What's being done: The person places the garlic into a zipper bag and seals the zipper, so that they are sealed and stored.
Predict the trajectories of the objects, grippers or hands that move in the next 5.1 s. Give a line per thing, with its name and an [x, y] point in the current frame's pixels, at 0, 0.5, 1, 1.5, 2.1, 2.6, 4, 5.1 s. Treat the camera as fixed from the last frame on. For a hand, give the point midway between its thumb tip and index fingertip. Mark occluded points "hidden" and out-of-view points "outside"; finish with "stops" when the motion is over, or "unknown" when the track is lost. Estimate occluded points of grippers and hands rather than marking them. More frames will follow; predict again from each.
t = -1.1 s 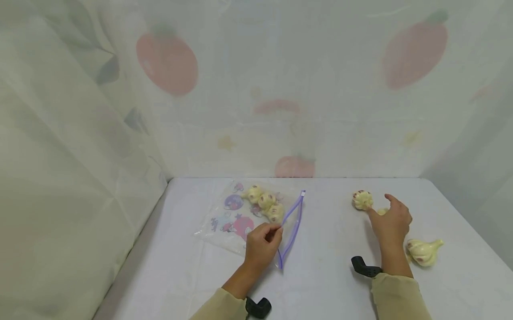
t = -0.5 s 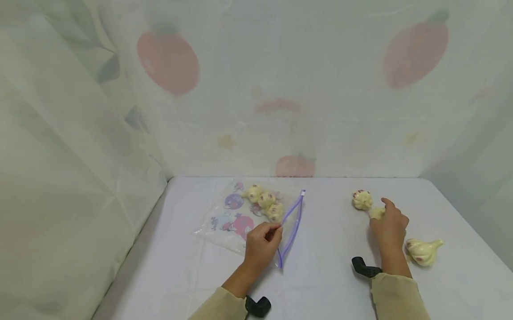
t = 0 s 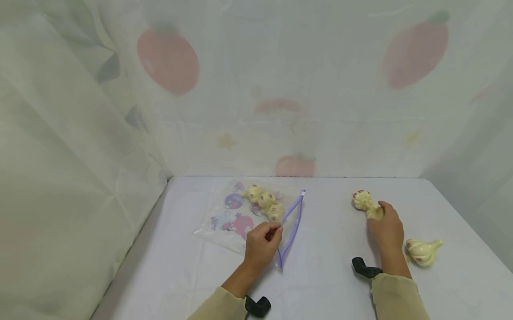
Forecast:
garlic bulb: [376, 214] [373, 214] [376, 210] [378, 208] [378, 206] [375, 203] [354, 199] [303, 213]
right hand: [373, 212] [369, 214] [373, 208] [375, 207] [372, 204] [369, 199] [348, 195] [297, 214]

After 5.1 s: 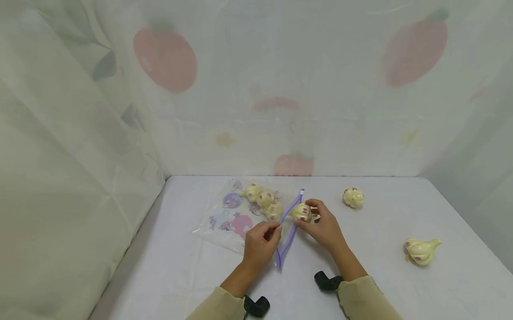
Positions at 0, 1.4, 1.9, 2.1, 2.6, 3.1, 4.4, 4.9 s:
garlic bulb: [301, 212] [278, 212] [274, 209] stops
garlic bulb: [354, 198] [354, 198] [354, 198] [354, 198] [354, 198] hidden [344, 210] [343, 208]
right hand: [296, 213] [282, 221] [278, 220] [278, 219] [313, 196] [334, 195] [334, 211] [336, 207]

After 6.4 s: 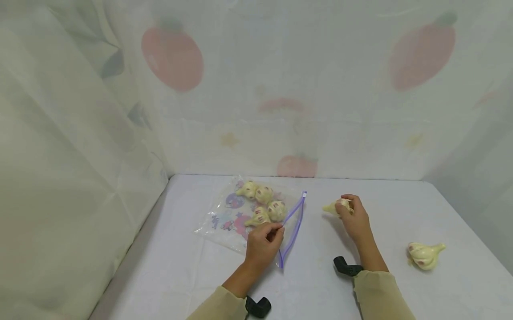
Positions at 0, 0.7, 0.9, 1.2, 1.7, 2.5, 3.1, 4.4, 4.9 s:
garlic bulb: [341, 208] [327, 209] [323, 210] [321, 212] [316, 212] [300, 219] [291, 228] [273, 218] [273, 218]
right hand: [336, 200] [323, 203] [320, 206] [317, 206] [312, 207] [293, 218] [282, 230] [314, 227] [416, 228]

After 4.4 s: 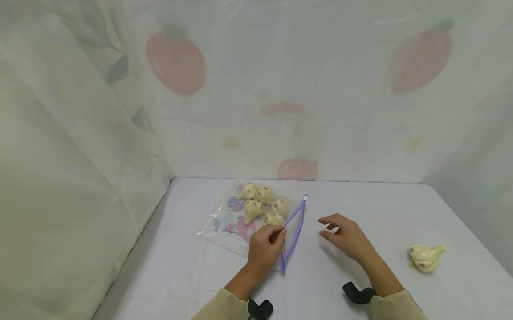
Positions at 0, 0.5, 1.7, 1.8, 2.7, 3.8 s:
garlic bulb: [426, 258] [426, 258] [422, 258] [421, 258] [430, 252] [424, 247]
right hand: [315, 229] [416, 229] [414, 250] [414, 249] [430, 249] [414, 242]

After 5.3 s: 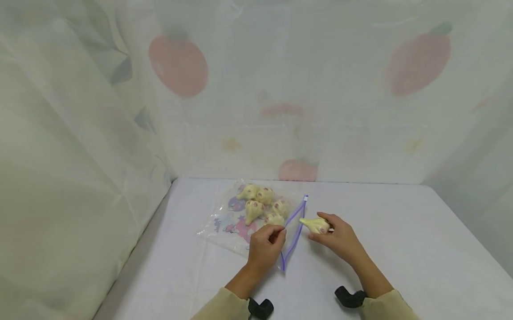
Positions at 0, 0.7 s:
garlic bulb: [318, 227] [296, 227]
right hand: [309, 225] [285, 228]

